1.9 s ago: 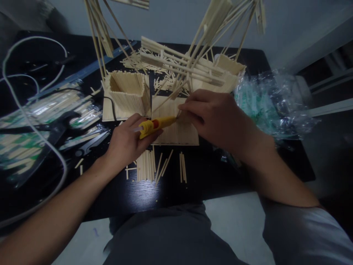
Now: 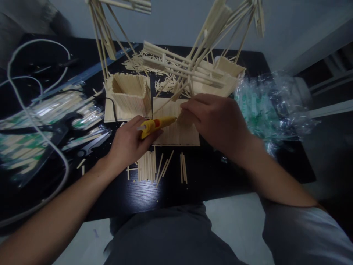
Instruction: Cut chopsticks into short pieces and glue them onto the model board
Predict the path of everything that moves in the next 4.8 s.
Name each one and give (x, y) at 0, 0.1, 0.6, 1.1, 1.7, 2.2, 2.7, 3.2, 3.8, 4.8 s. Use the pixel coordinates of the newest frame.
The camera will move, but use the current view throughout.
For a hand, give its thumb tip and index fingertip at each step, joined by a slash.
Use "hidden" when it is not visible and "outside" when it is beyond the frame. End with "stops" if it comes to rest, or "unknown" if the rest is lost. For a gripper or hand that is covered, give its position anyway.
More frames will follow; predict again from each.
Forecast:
short chopstick piece: (168, 163) (168, 163) (168, 163) (168, 163) (168, 163) (163, 169) (181, 110) (179, 105) (176, 116) (177, 116)
left hand: (158, 130)/(153, 134) (158, 130)/(153, 134) (159, 130)/(153, 134) (157, 129)/(152, 133) (155, 129)/(151, 131) (155, 128)/(151, 131) (156, 129)/(151, 133) (157, 129)/(148, 135) (154, 129)/(143, 135) (158, 130)/(152, 132)
right hand: (191, 108)/(181, 111) (191, 109)/(180, 113) (188, 110)/(177, 109) (193, 109)/(182, 110) (180, 129)/(176, 135) (167, 163)/(165, 167) (186, 111)/(175, 111) (186, 100)/(176, 100) (178, 109)/(173, 115) (182, 111)/(172, 114)

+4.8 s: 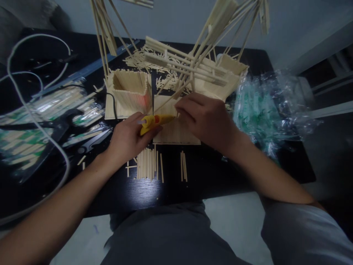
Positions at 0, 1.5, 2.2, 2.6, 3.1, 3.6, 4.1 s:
right hand: (183, 109)/(173, 112) (197, 110)/(181, 110) (195, 109)/(182, 110) (195, 111)/(183, 114) (189, 111)/(177, 112) stops

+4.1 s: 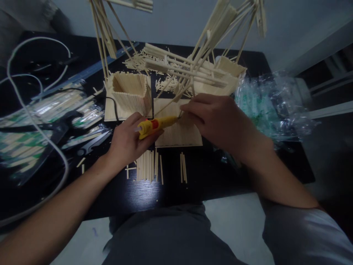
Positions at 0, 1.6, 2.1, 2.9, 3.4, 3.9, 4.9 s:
short chopstick piece: (162, 169) (162, 169) (162, 169) (162, 169) (160, 172) (159, 172) (179, 114)
right hand: (189, 112)/(179, 113) (187, 111)/(177, 110) (189, 111)/(180, 111) (190, 110)/(181, 112) (161, 175)/(162, 181) (157, 176)/(163, 181) (181, 104)/(177, 106)

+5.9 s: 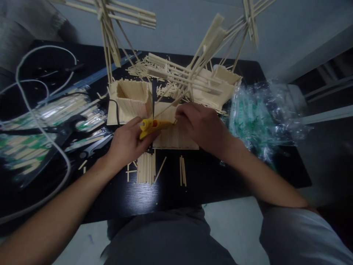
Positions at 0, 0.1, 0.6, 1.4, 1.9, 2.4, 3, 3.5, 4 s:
left hand: (155, 132)/(152, 134) (156, 132)/(153, 133) (156, 131)/(151, 134) (157, 132)/(149, 137) (157, 132)/(148, 136) (156, 131)/(144, 137) (156, 131)/(145, 136) (156, 132)/(148, 137) (157, 134)/(151, 135)
right hand: (179, 115)/(174, 118) (179, 115)/(174, 119) (180, 115)/(175, 119) (181, 115)/(174, 118) (182, 115)/(175, 119) (186, 116)/(175, 117) stops

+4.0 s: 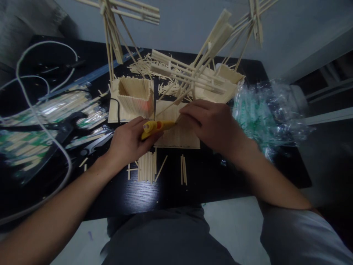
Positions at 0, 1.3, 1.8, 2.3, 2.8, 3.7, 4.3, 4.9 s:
right hand: (188, 113)/(180, 118) (190, 114)/(179, 116) (191, 114)/(178, 115) (191, 113)/(179, 117) (190, 113)/(179, 115) (190, 113)/(179, 115) (188, 112)/(177, 112) (166, 143)/(162, 149)

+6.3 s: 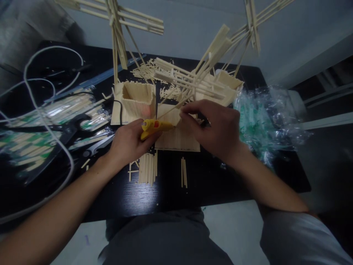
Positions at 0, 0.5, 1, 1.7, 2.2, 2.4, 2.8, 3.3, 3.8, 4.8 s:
right hand: (184, 112)/(180, 112) (182, 113)/(179, 112) (179, 117)/(175, 119) (181, 117)/(177, 121) (181, 116)/(176, 120) (181, 115)/(176, 119) (189, 119)/(177, 118) (191, 120)/(178, 118) (192, 120)/(181, 122) (191, 119)/(177, 111)

